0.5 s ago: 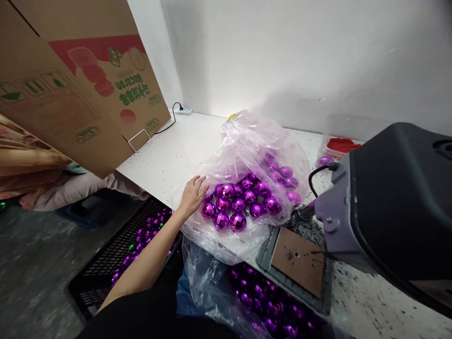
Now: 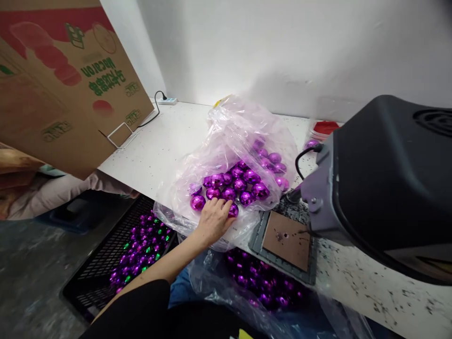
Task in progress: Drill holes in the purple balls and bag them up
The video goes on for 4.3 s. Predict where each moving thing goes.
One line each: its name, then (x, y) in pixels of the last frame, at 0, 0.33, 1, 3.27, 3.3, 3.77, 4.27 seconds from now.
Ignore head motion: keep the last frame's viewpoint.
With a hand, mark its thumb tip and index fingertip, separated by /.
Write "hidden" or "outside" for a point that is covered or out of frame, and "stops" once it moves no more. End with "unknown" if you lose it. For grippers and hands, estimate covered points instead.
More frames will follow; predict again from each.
purple faceted ball: (232, 210) (245, 224) (278, 224) (289, 235) stops
left hand: (234, 216)/(234, 202) (241, 218)/(247, 210) (284, 227)/(280, 212) (303, 245)/(301, 230) (303, 246)/(301, 231) (305, 246)/(300, 230) (301, 244)/(300, 225)

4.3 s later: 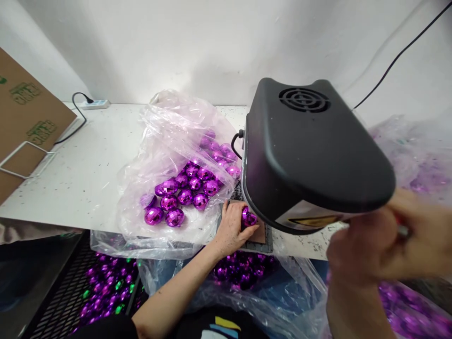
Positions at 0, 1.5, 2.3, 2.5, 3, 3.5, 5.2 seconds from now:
purple faceted ball: (249, 217) (232, 215) (249, 218) (247, 217) (246, 219) (246, 217) hidden
red drill press lever: (399, 231) (382, 162) (381, 164) (382, 164) (360, 217) (342, 262) (382, 162)
left hand: (256, 224)/(252, 208) (235, 218)/(233, 203) (252, 224)/(254, 209) (255, 222)/(253, 209) (255, 224)/(251, 213) (255, 224)/(252, 213) (242, 290)/(244, 259)
right hand: (369, 188)/(347, 190) (350, 146)/(346, 160) (346, 145)/(339, 160) (352, 145)/(341, 160) unknown

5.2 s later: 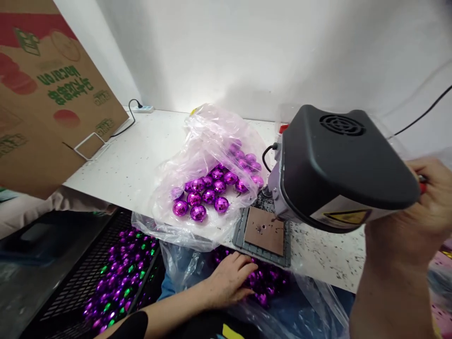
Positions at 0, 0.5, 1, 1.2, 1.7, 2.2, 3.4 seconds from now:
purple faceted ball: (221, 204) (225, 202) (227, 199) (225, 200) (246, 218) (266, 226) (268, 225)
red drill press lever: (422, 185) (423, 182) (423, 180) (422, 184) (421, 183) (422, 185) (360, 269)
left hand: (255, 296)/(260, 265) (218, 206)/(225, 195) (225, 205)/(231, 193) (230, 206)/(231, 190) (252, 220)/(251, 210) (271, 233)/(268, 215) (276, 235)/(274, 216)

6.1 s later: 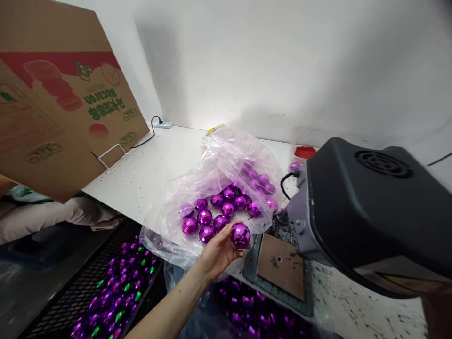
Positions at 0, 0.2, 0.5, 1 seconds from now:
purple faceted ball: (241, 235) (252, 240) (269, 253) (276, 246)
left hand: (233, 222)/(241, 220) (245, 227)/(254, 236) (269, 248)/(270, 239) (283, 256)/(278, 232)

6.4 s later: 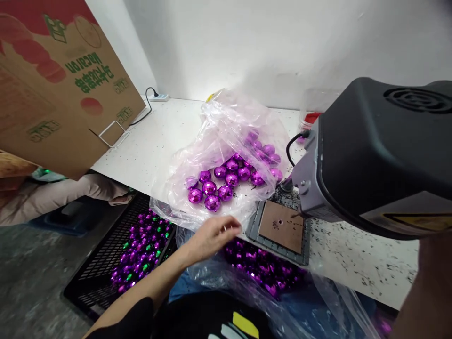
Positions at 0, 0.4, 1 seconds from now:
purple faceted ball: (225, 193) (233, 191) (278, 212)
left hand: (239, 230)/(242, 228) (237, 198)/(238, 183) (284, 218)/(280, 202)

